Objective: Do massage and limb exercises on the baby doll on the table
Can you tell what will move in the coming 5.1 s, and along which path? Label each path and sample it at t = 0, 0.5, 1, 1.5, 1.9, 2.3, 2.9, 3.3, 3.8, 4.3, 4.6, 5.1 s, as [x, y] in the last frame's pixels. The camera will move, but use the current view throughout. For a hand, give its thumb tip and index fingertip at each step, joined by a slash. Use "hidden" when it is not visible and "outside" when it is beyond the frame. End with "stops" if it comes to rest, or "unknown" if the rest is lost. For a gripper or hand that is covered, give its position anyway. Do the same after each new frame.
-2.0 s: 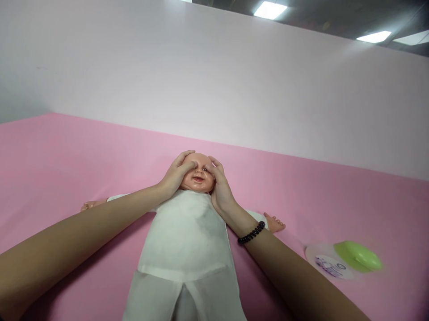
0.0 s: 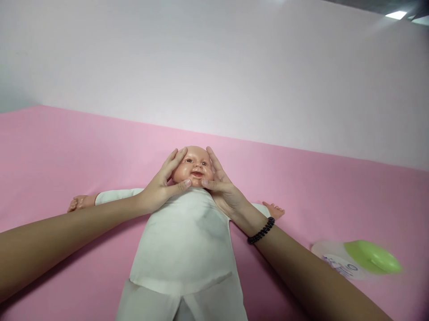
baby doll in white onesie: [186, 239] [186, 239] [186, 239] [185, 239] [185, 240] [185, 240] [185, 240] [185, 239] [185, 249] [188, 309] hidden hidden
clear lotion bottle with green cap: [354, 259] [354, 259] [354, 259] [354, 259] [354, 259] [354, 259] [354, 259] [354, 259] [354, 259] [354, 259] [302, 244] [267, 288]
left hand: [195, 179]/[187, 147] [194, 178]/[188, 147] [195, 181]/[188, 147] [195, 181]/[188, 147] [195, 180]/[188, 147] [197, 182]/[188, 147] [196, 181]/[188, 147] [192, 180]/[188, 148] [189, 181]/[188, 151] [162, 235]/[169, 204] [256, 229]/[288, 248] [242, 230]/[281, 282]
right hand: [201, 181]/[208, 146] [200, 181]/[208, 147] [200, 181]/[208, 147] [200, 181]/[207, 147] [199, 183]/[208, 146] [199, 183]/[208, 147] [199, 183]/[208, 146] [200, 175]/[207, 147] [205, 163]/[208, 149] [312, 230]/[309, 208] [303, 242]/[295, 226] [268, 252]/[250, 226]

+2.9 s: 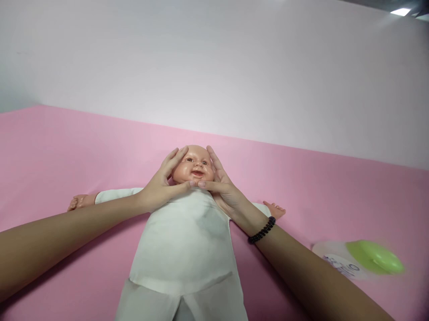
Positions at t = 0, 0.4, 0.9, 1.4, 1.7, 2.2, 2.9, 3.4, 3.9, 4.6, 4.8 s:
baby doll in white onesie: [186, 239] [185, 238] [185, 248] [188, 309] hidden hidden hidden hidden hidden [185, 279] [182, 289]
clear lotion bottle with green cap: [356, 259] [356, 259] [356, 259] [356, 259] [304, 245] [271, 297] [330, 317] outside stops
left hand: [196, 180]/[188, 146] [193, 179]/[188, 147] [190, 181]/[189, 150] [162, 234]/[169, 204] [257, 229]/[290, 248] [243, 230]/[282, 282] [233, 228]/[267, 242] unknown
right hand: [200, 182]/[208, 145] [200, 174]/[208, 146] [205, 163]/[208, 149] [314, 229]/[310, 207] [304, 242]/[296, 226] [269, 251]/[251, 226] [311, 250]/[330, 216] unknown

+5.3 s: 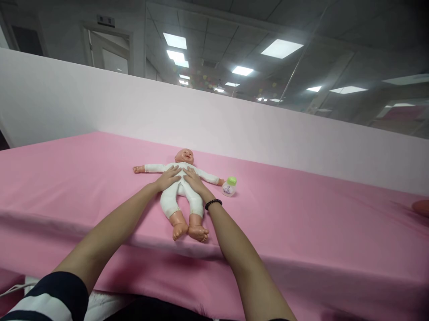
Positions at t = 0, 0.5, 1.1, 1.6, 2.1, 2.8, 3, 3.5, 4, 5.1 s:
left hand: [180, 177]/[181, 168] [179, 174]/[181, 177] [178, 173]/[175, 173] [180, 176]/[185, 171] [178, 174]/[177, 180] [177, 174]/[176, 173] [178, 174]/[179, 178] [180, 176]/[179, 169] [179, 176]/[184, 174] [180, 176]/[183, 169]
right hand: [184, 176]/[182, 168] [187, 175]/[183, 176] [185, 174]/[190, 173] [181, 177]/[182, 168] [186, 175]/[185, 176] [185, 175]/[188, 174] [187, 175]/[185, 175] [183, 176]/[188, 169] [185, 176]/[182, 172] [184, 175]/[183, 168]

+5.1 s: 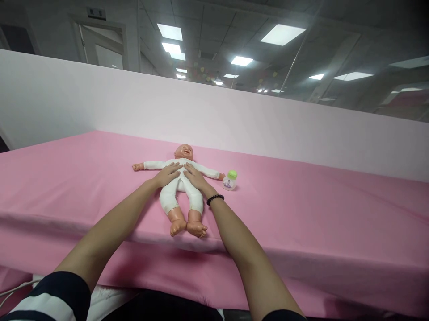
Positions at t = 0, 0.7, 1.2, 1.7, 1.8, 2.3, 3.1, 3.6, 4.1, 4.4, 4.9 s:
left hand: [180, 172]/[182, 165] [146, 168]/[141, 164] [147, 163]/[137, 156] [165, 163]/[164, 155] [169, 168]/[173, 161] [159, 157]/[156, 153] [171, 168]/[175, 162] [158, 157]/[155, 155] [154, 156]/[150, 154] [175, 170]/[174, 163] [159, 158]/[155, 156]
right hand: [184, 171]/[182, 164] [217, 177]/[220, 174] [217, 172]/[224, 162] [206, 162]/[210, 154] [197, 168]/[197, 157] [201, 161]/[203, 152] [196, 167]/[198, 158] [206, 160]/[208, 155] [212, 161]/[217, 157] [190, 171]/[190, 163] [217, 161]/[218, 159]

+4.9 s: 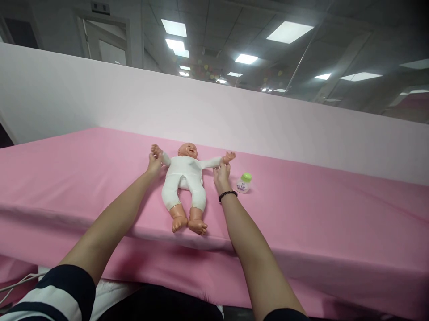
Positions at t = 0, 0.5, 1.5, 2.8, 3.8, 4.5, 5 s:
left hand: [162, 155]/[158, 153] [163, 156]/[161, 152] [153, 152]/[150, 152] [160, 153]/[156, 150] [153, 154]/[150, 152] [164, 157]/[161, 151] [145, 157]/[143, 156]
right hand: [219, 160]/[221, 158] [213, 160]/[216, 158] [222, 163]/[223, 163] [213, 160]/[217, 158] [222, 166]/[222, 167] [213, 160]/[217, 158] [231, 168]/[231, 168]

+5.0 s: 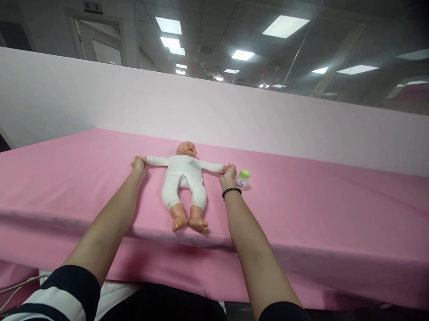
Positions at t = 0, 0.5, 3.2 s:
right hand: [229, 165]/[229, 166] [224, 169]/[225, 167] [221, 167]/[223, 168]

